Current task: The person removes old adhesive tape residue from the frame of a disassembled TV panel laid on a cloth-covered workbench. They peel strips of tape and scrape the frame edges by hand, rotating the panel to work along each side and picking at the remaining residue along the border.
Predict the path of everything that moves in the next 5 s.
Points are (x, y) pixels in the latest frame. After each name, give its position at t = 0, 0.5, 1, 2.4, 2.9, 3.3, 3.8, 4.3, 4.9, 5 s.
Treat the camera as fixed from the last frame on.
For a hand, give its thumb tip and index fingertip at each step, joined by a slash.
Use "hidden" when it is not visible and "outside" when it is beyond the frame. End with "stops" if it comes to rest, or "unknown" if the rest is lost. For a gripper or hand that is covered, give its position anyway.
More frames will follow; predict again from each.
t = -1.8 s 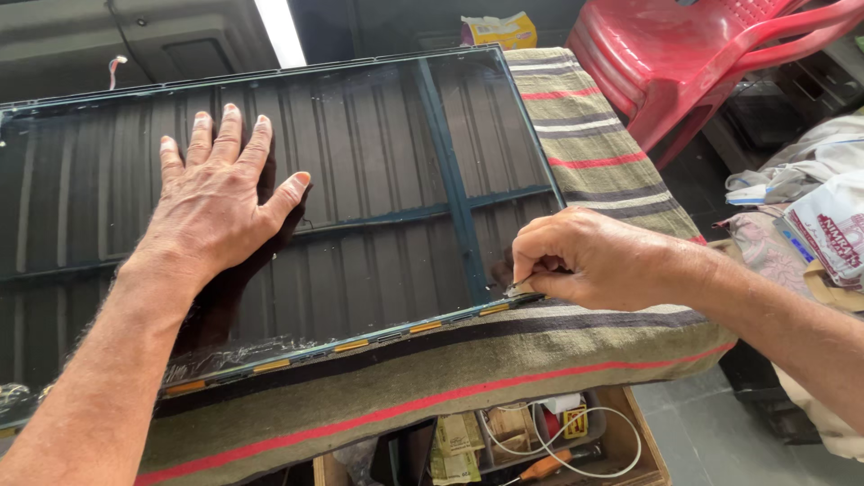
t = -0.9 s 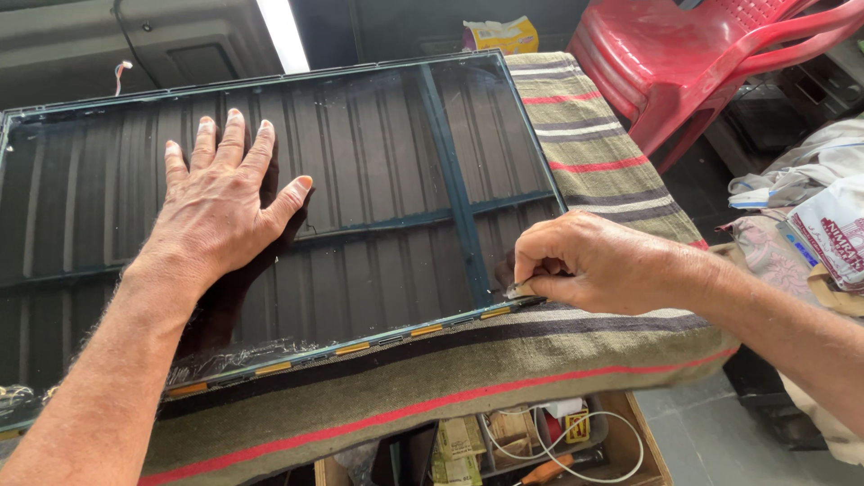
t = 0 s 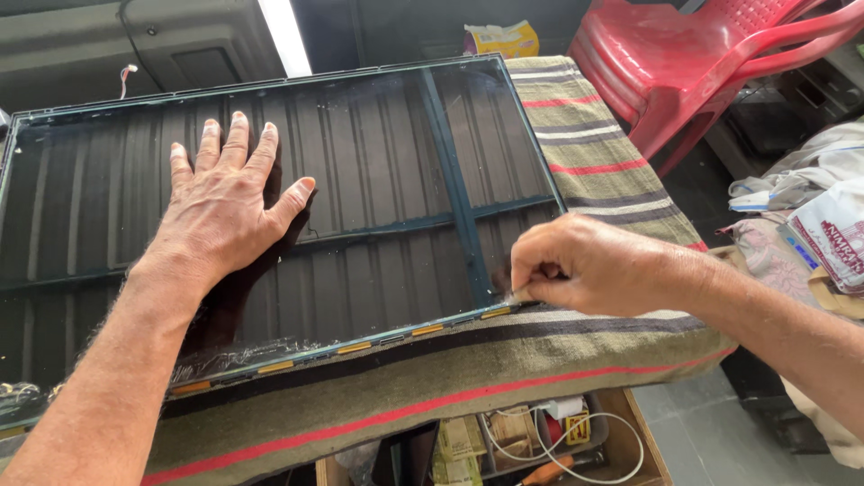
black glass TV panel: (277, 229) (277, 229) (277, 229) (277, 229) (283, 235) (279, 223) (285, 195) (277, 215) (294, 227) (296, 217)
small metal razor blade: (518, 296) (507, 291) (504, 291) (599, 192) (604, 198) (610, 215) (604, 214) stops
left hand: (307, 186)/(271, 128) (305, 187)/(270, 130) (304, 187)/(271, 130) (541, 419)/(506, 331) (585, 345)/(578, 264) (405, 77)/(347, 26) (580, 293)/(585, 222) (419, 54)/(366, 4) (348, 97)/(315, 74) (253, 51)/(184, 4)
right hand: (529, 297)/(524, 291) (517, 290)/(511, 285) (517, 290)/(512, 283) (610, 200)/(604, 198) (613, 199)/(596, 199) (615, 216)/(599, 216) (611, 217)/(600, 217) (604, 222)/(593, 222) (600, 229)/(597, 220) (603, 226)/(602, 216)

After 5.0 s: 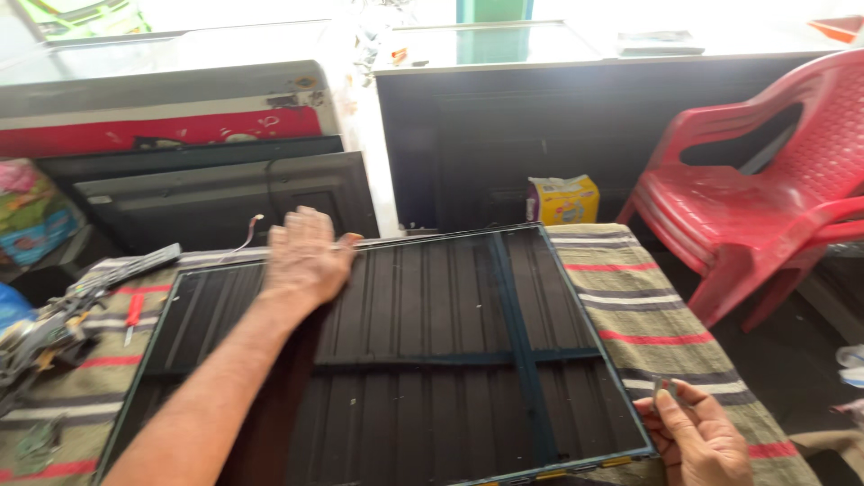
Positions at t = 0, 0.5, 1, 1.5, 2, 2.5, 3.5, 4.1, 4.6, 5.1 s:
black glass TV panel: (367, 358) (365, 356) (397, 342) (355, 363) (332, 374) (332, 374) (332, 374) (332, 374) (338, 374) (351, 376)
small metal razor blade: (663, 390) (670, 391) (675, 388) (542, 415) (359, 451) (343, 473) (333, 485) (399, 426) outside outside
left hand: (360, 229)/(321, 199) (530, 411)/(518, 328) (352, 389)/(343, 328) (204, 317)/(179, 280) (247, 347)/(206, 302) (247, 345)/(206, 302) (250, 347)/(204, 301) (244, 354)/(188, 310) (199, 323)/(142, 278) (356, 266)/(337, 246)
right hand: (667, 399)/(666, 386) (675, 400)/(670, 376) (681, 393)/(681, 382) (663, 359)/(646, 351) (359, 459)/(366, 450) (337, 481)/(349, 466) outside (399, 431)/(407, 426) (599, 340)/(601, 340) outside

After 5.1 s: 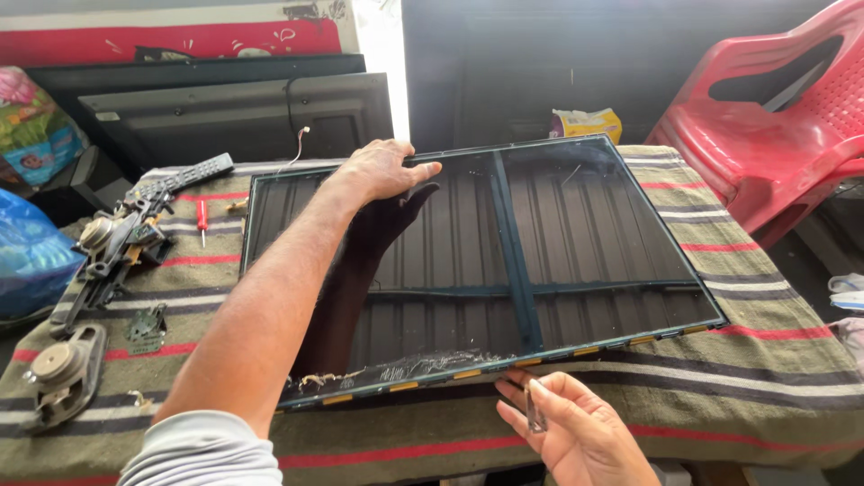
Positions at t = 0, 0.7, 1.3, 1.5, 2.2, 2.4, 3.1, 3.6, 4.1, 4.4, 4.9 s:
black glass TV panel: (456, 263) (460, 261) (458, 288) (464, 296) (476, 308) (476, 308) (485, 293) (485, 293) (485, 293) (456, 296) (458, 296)
small metal razor blade: (535, 409) (537, 387) (621, 368) (653, 328) (609, 243) (606, 248) (586, 262) (594, 254) (600, 264) (597, 257) (598, 271)
left hand: (438, 170)/(409, 154) (422, 153)/(399, 172) (359, 170)/(335, 204) (341, 188)/(316, 225) (331, 273)/(347, 301) (330, 279)/(344, 303) (569, 238)/(551, 214) (598, 253)/(585, 260) (549, 230)/(527, 216) (397, 175)/(343, 140) (396, 178)/(381, 195)
right hand: (544, 394)/(541, 397) (548, 369)/(544, 373) (622, 345)/(618, 354) (649, 304)/(647, 317) (597, 230)/(595, 238) (596, 235)/(596, 246) (592, 261)/(595, 267) (600, 261)/(600, 266) (598, 267)/(603, 263) (602, 263)/(602, 262) (602, 277)/(608, 275)

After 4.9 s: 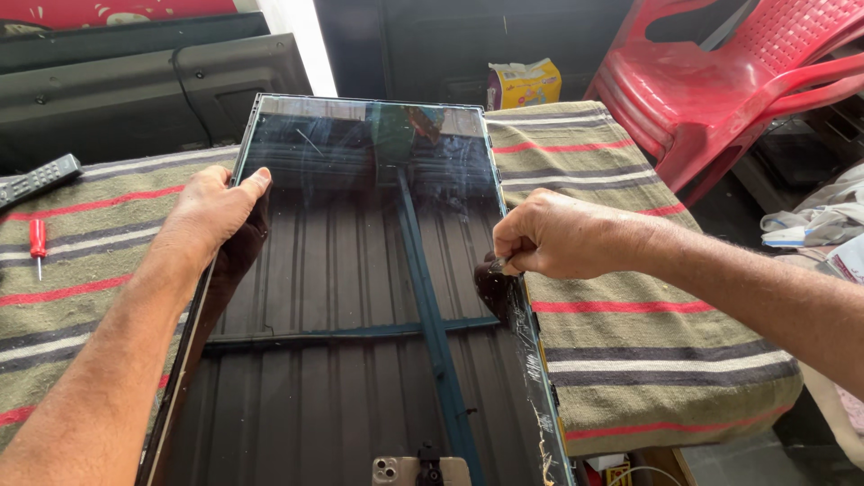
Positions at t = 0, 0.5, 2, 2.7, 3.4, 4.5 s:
small metal razor blade: (505, 265) (507, 270) (495, 268) (493, 288) (498, 248) (505, 247)
left hand: (265, 173)/(256, 194) (265, 172)/(253, 195) (259, 169)/(244, 201) (259, 166)/(244, 198) (254, 162)/(245, 196) (502, 245)/(490, 251)
right hand: (510, 271)/(516, 268) (511, 277)/(517, 273) (506, 274)/(509, 270) (507, 295)/(506, 288) (502, 256)/(509, 249) (509, 249)/(514, 245)

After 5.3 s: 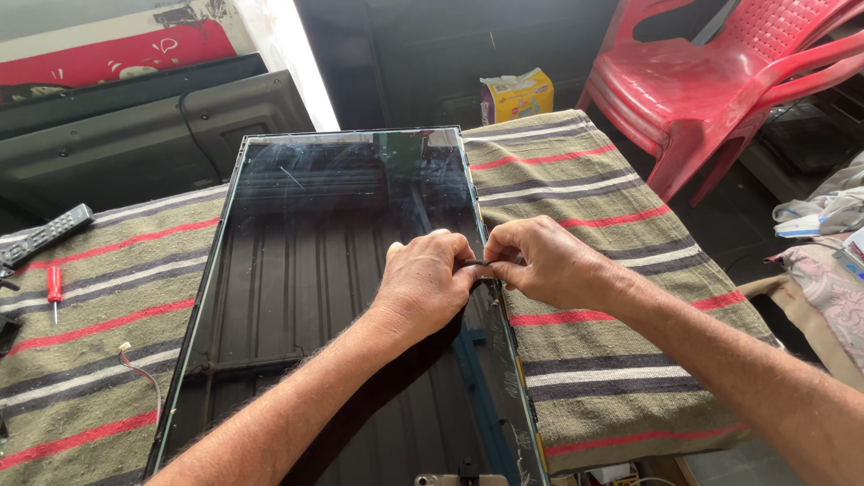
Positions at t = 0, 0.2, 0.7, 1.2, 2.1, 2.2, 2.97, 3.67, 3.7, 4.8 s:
small metal razor blade: (479, 266) (479, 267) (478, 271) (481, 278) (480, 283) (482, 277) (491, 273) (489, 296) (488, 299) (434, 305)
left hand: (481, 268)/(469, 270) (478, 270)/(468, 275) (475, 275)/(468, 281) (485, 284)/(469, 286) (478, 279)/(468, 277) (479, 276)/(470, 276) (479, 274)/(476, 279) (479, 294)/(473, 297) (479, 297)/(472, 300) (433, 307)/(424, 310)
right hand: (489, 270)/(495, 267) (487, 271)/(492, 270) (480, 279)/(492, 277) (487, 286)/(494, 281) (509, 273)/(499, 277) (511, 273)/(500, 279) (507, 274)/(497, 286) (506, 276)/(497, 285) (506, 276)/(497, 284) (503, 314)/(503, 304)

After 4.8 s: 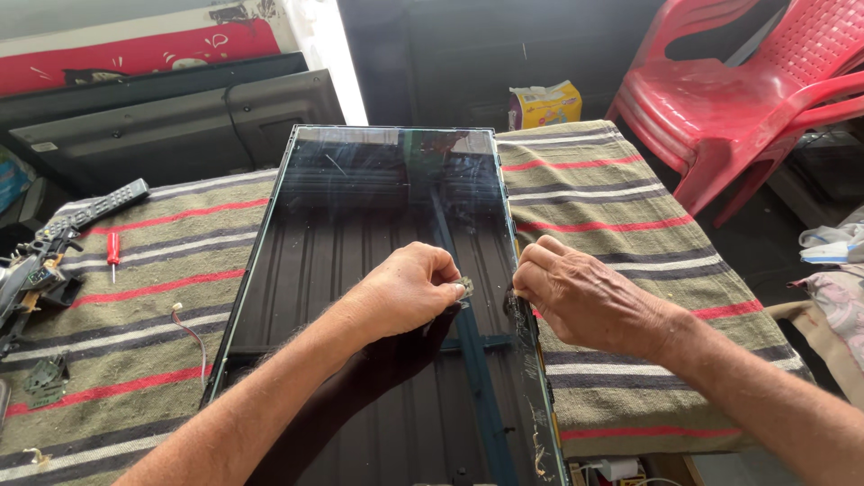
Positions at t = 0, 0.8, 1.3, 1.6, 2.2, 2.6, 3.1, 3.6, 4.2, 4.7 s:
small metal razor blade: (463, 288) (486, 291) (484, 276) (492, 270) (490, 275) (487, 269) (477, 300) (479, 355) (481, 325) (494, 303)
left hand: (463, 289)/(453, 292) (488, 280)/(485, 282) (473, 251)/(474, 223) (317, 213)/(294, 185) (288, 243)/(283, 251) (291, 241)/(250, 207) (336, 242)/(297, 205) stops
right hand: (527, 300)/(528, 291) (616, 238)/(613, 225) (491, 278)/(497, 278) (498, 275)/(504, 271) (487, 277)/(493, 273) (482, 276)/(490, 268) (482, 303)/(482, 294) (490, 358)/(496, 350) (487, 321)/(492, 315) (497, 311)/(501, 305)

